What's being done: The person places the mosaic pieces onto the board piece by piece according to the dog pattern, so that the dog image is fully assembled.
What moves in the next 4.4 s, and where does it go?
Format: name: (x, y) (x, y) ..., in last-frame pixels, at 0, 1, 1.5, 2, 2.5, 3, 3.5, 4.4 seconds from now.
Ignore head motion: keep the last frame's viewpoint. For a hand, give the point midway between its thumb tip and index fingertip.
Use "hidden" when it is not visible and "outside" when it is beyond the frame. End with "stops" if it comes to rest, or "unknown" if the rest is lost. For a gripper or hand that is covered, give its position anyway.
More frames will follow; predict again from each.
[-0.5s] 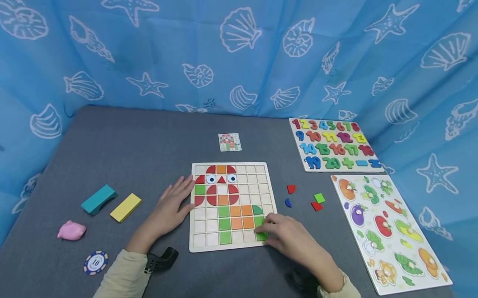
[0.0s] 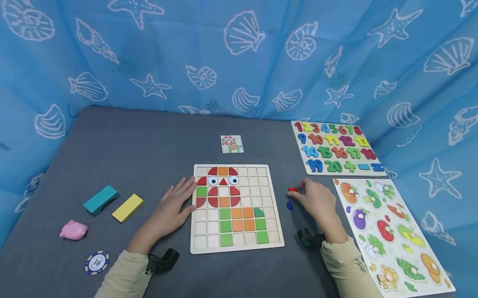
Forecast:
red quarter-circle mosaic piece: (292, 190) (243, 179) stops
green square mosaic piece: (321, 201) (321, 201) (321, 201) (306, 194) (292, 187) (245, 190) stops
red quarter-circle mosaic piece: (318, 210) (318, 210) (318, 210) (318, 210) (318, 210) (318, 210) (318, 210) (308, 207)
right hand: (298, 193) (244, 180) (255, 180) (322, 199) (293, 189) (248, 191) (260, 190) (310, 208)

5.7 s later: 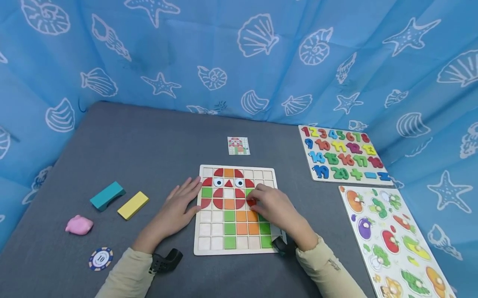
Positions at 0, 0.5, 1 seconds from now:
right hand: (253, 206) (294, 205) (293, 210)

